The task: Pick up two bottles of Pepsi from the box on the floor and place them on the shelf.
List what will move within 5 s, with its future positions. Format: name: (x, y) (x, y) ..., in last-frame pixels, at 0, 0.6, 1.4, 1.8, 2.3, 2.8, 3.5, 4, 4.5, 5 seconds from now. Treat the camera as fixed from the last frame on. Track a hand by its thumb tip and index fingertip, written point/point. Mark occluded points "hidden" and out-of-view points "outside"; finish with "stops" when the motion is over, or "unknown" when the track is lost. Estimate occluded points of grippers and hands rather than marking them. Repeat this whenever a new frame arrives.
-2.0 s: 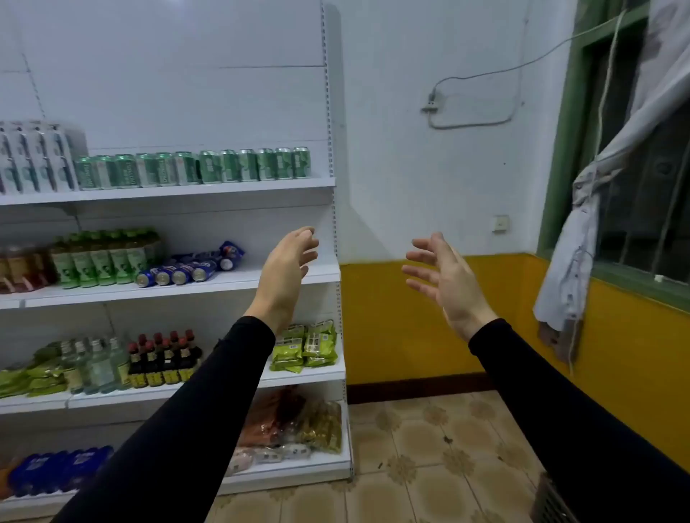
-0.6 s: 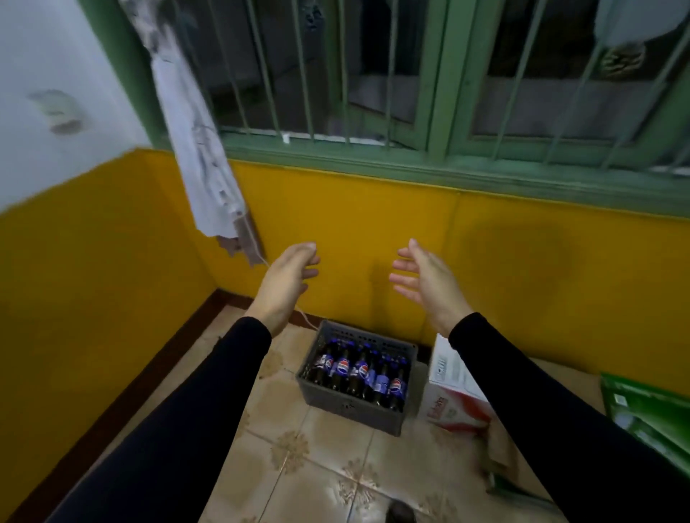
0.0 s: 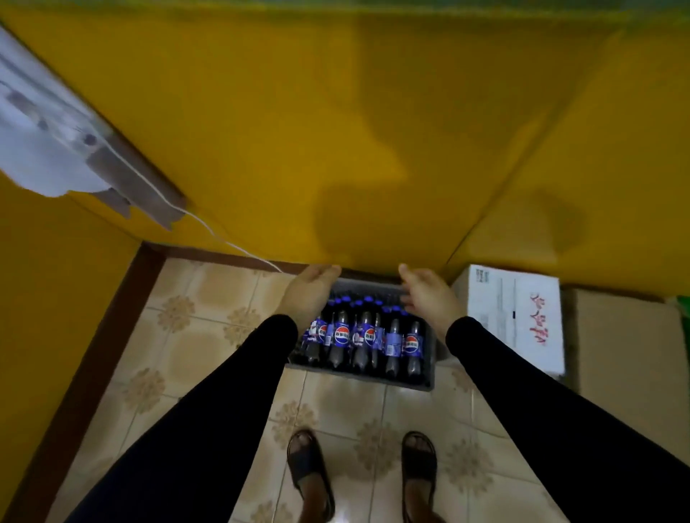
Pepsi bottle with blue cap: (341, 335) (342, 328) (276, 252) outside hidden hidden hidden hidden hidden hidden
Pepsi bottle with blue cap: (364, 335) (363, 330) (323, 247) outside hidden hidden hidden hidden hidden hidden
left hand: (339, 264)/(334, 264) (353, 337)/(331, 320) (293, 262)/(282, 245) outside unknown
right hand: (399, 260)/(398, 272) (354, 335)/(372, 334) (314, 258)/(322, 246) outside/(43, 51) unknown

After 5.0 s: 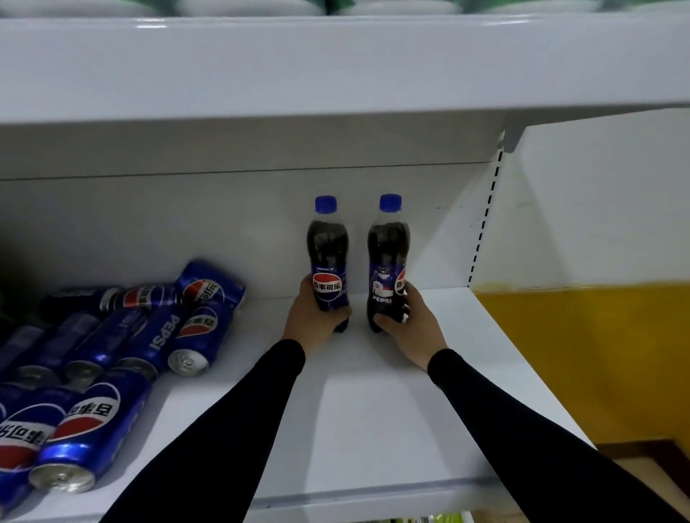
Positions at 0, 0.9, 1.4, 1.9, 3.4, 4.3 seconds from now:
Pepsi bottle with blue cap: (329, 266) (331, 253) (332, 250) (338, 251) stops
Pepsi bottle with blue cap: (388, 265) (375, 250) (375, 249) stops
left hand: (351, 310)/(324, 275) (347, 297)/(322, 270) (349, 298)/(316, 270) (421, 246)/(419, 230) unknown
right hand: (376, 316)/(388, 282) (367, 298)/(379, 273) (366, 297)/(388, 273) (498, 277)/(509, 268) unknown

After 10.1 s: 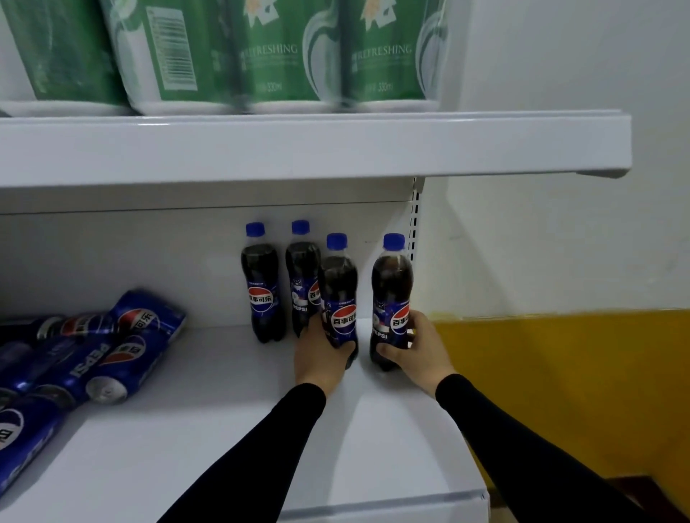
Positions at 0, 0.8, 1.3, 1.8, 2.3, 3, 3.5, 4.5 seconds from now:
Pepsi bottle with blue cap: (339, 302) (348, 277) (345, 276) (345, 277) (345, 268) stops
Pepsi bottle with blue cap: (391, 303) (386, 273) (385, 272) (385, 272) (397, 269) stops
left hand: (354, 345)/(330, 316) (356, 317)/(333, 295) (354, 314)/(324, 293) (355, 312)/(323, 291) (366, 280)/(364, 281) outside unknown
right hand: (378, 349)/(395, 314) (374, 313)/(387, 290) (374, 312)/(385, 287) (378, 314)/(395, 295) (406, 298)/(428, 286) unknown

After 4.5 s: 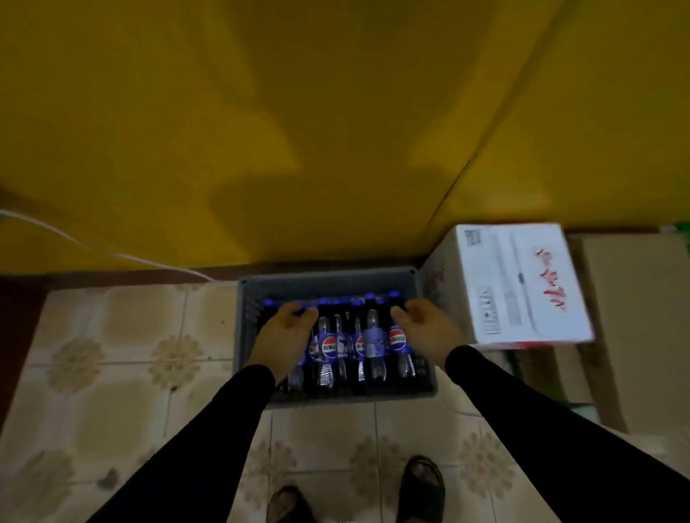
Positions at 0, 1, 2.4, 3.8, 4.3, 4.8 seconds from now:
left hand: (314, 308)/(302, 303) (332, 349)/(316, 342) unknown
right hand: (391, 307)/(402, 308) (355, 343)/(373, 339) unknown

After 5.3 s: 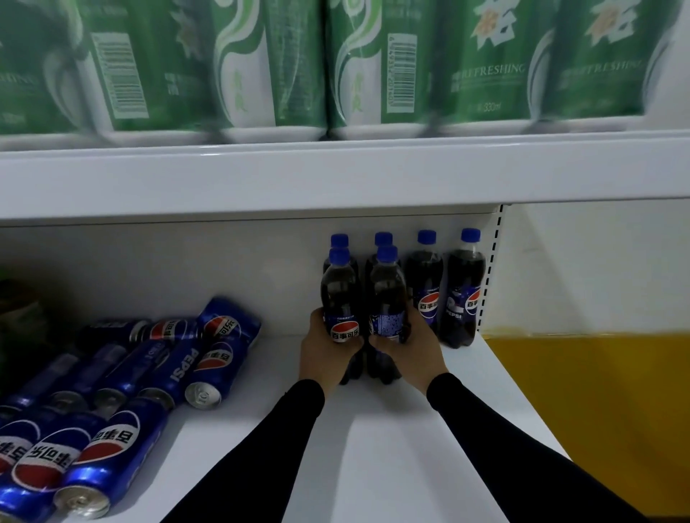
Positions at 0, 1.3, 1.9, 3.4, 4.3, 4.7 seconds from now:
Pepsi bottle with blue cap: (386, 315) (389, 312) (397, 351) hidden hidden hidden
left hand: (362, 339)/(338, 311) (359, 355)/(341, 316) (408, 285)/(415, 267) unknown
right hand: (370, 338)/(387, 300) (374, 348)/(388, 321) (482, 305)/(492, 293) unknown

